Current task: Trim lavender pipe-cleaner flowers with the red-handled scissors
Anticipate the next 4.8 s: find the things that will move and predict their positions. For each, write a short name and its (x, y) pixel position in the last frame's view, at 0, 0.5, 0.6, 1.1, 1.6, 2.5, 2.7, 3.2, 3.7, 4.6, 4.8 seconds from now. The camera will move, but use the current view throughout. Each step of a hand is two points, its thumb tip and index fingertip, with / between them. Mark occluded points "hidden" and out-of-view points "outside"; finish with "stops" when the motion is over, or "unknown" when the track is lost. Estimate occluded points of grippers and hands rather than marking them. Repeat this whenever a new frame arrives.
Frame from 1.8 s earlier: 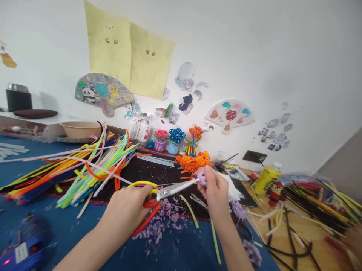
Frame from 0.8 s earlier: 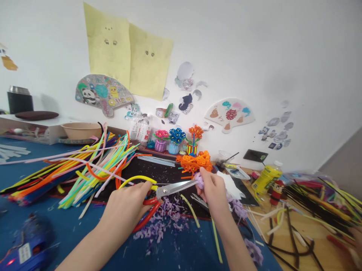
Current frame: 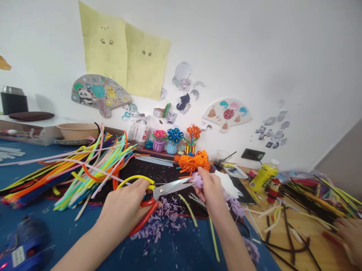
red-and-yellow-handled scissors: (157, 192) (157, 193) (157, 193) (155, 186) (156, 189) (154, 190) (155, 190) (154, 187) (141, 181) (156, 191) (157, 191)
lavender pipe-cleaner flower: (197, 180) (198, 180) (198, 180) (200, 180) (196, 186) (196, 186) (196, 186) (195, 187) (180, 190) (169, 196) (170, 195)
left hand: (156, 199)/(147, 196) (153, 200)/(144, 201) (154, 201)/(144, 202) (154, 193)/(147, 191) (142, 194)/(146, 188) (140, 193)/(142, 191) (143, 194)/(142, 192) (152, 193)/(146, 189) (157, 186)/(149, 190) (169, 209)/(160, 205) (163, 204)/(160, 203)
right hand: (198, 167)/(195, 187) (199, 167)/(197, 187) (198, 167)/(197, 187) (201, 168)/(191, 175) (194, 174)/(191, 187) (193, 174)/(192, 188) (193, 174)/(192, 187) (191, 174)/(189, 189) (176, 180)/(172, 188) (167, 187)/(167, 191) (168, 185)/(168, 188)

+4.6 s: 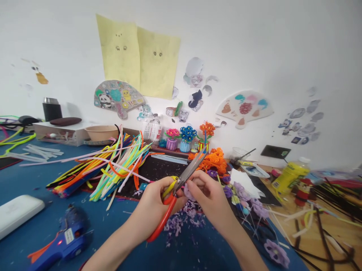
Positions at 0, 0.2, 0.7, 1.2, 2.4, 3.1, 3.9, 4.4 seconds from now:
red-and-yellow-handled scissors: (176, 186) (177, 186) (174, 185) (164, 179) (165, 179) (168, 181) (172, 184) (157, 175)
lavender pipe-cleaner flower: (189, 191) (190, 191) (196, 187) (201, 172) (201, 169) (202, 170) (201, 175) (196, 161)
left hand: (190, 203)/(181, 199) (184, 199)/(180, 198) (168, 190)/(167, 188) (182, 188)/(172, 188) (182, 189)/(178, 194) (188, 196)/(177, 193) (191, 200)/(174, 196) (177, 184)/(173, 190)
right hand: (187, 182)/(187, 187) (188, 181)/(187, 184) (196, 175)/(194, 181) (214, 167)/(195, 164) (197, 179)/(193, 179) (196, 175)/(190, 174) (195, 178)/(194, 182) (182, 187)/(177, 185)

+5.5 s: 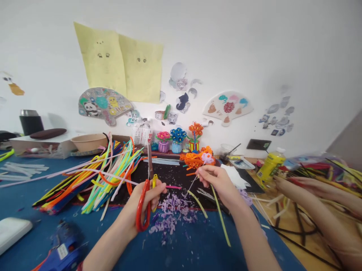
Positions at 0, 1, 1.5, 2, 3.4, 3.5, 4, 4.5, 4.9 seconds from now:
red-and-yellow-handled scissors: (150, 178) (155, 176) (157, 178) (156, 178) (156, 180) (154, 179) (156, 181) (159, 182) (169, 191)
lavender pipe-cleaner flower: (208, 158) (218, 225) (218, 225) (230, 245) hidden hidden hidden hidden hidden
short light-green pipe cleaner: (200, 203) (200, 203) (200, 203) (200, 203) (200, 203) (200, 203) (197, 198) (196, 194) (183, 200)
left hand: (168, 183)/(162, 192) (169, 188)/(164, 193) (170, 190)/(165, 195) (171, 191)/(163, 195) (169, 190)/(159, 196) (166, 187)/(158, 196) (153, 188)/(150, 188) (156, 187)/(150, 180) (173, 196)/(166, 193)

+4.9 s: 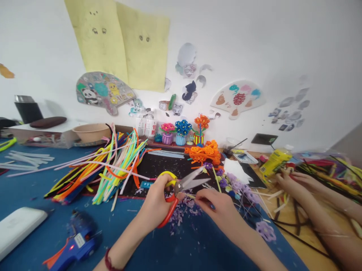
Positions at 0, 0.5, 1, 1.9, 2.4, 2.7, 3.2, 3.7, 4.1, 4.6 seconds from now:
red-and-yellow-handled scissors: (178, 187) (171, 186) (174, 184) (169, 181) (165, 178) (159, 173) (153, 170) (157, 173) (165, 174) (162, 171)
short light-green pipe cleaner: (191, 196) (188, 200) (193, 201) (195, 196) (189, 198) (181, 194) (179, 190) (178, 194) (200, 185) (225, 189)
left hand: (181, 192)/(174, 190) (184, 194)/(174, 192) (185, 196)/(177, 193) (182, 190)/(172, 191) (182, 193)/(172, 191) (177, 188)/(167, 185) (170, 180)/(160, 181) (173, 185)/(163, 187) (178, 187)/(168, 189) (175, 184)/(165, 186)
right hand: (199, 201)/(197, 204) (194, 203)/(197, 204) (202, 205)/(201, 208) (208, 202)/(209, 207) (191, 190)/(183, 201) (186, 201)/(187, 214) (193, 195)/(187, 210) (185, 203)/(182, 197) (205, 196)/(203, 203) (229, 195)/(233, 206)

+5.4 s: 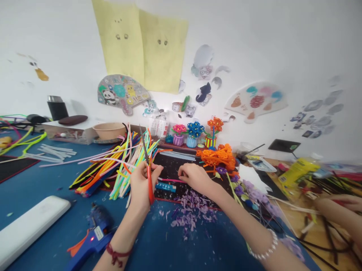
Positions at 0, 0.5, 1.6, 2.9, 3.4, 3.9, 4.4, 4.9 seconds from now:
short hot-pink pipe cleaner: (171, 180) (170, 179) (188, 187) (187, 175) (189, 179) (189, 193) (193, 194) (192, 188)
small blue craft knife: (166, 187) (166, 187) (177, 173) (181, 169) stops
left hand: (164, 166)/(156, 170) (163, 167)/(156, 171) (163, 167)/(155, 172) (164, 172)/(158, 176) (164, 171)/(157, 174) (167, 171)/(159, 174) stops
right hand: (182, 177)/(181, 178) (181, 177)/(180, 179) (179, 175)/(183, 179) (191, 176)/(190, 178) (192, 178)/(191, 181) (197, 193)/(193, 196) (199, 193)/(198, 197) (197, 186)/(195, 191)

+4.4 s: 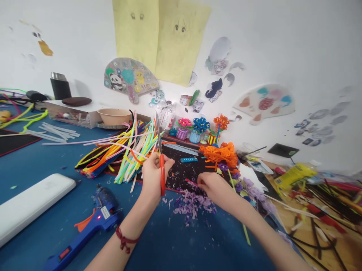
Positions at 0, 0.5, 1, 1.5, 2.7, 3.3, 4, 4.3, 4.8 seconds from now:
short hot-pink pipe cleaner: (196, 185) (195, 180) (200, 191) (198, 190) (195, 190) (196, 191) (196, 181) (196, 196) (192, 181)
left hand: (176, 160)/(167, 162) (177, 161)/(168, 163) (177, 161)/(168, 163) (180, 163)/(171, 164) (180, 164)/(171, 166) (179, 164)/(172, 166) (179, 165)/(171, 167) (180, 166)/(172, 167) (175, 162)/(166, 165)
right hand: (202, 185)/(200, 189) (200, 179)/(197, 183) (203, 185)/(199, 188) (204, 191)/(204, 194) (203, 190)/(204, 194) (203, 192)/(203, 198) (203, 183)/(201, 186) (204, 197)/(204, 203) (197, 181)/(196, 184)

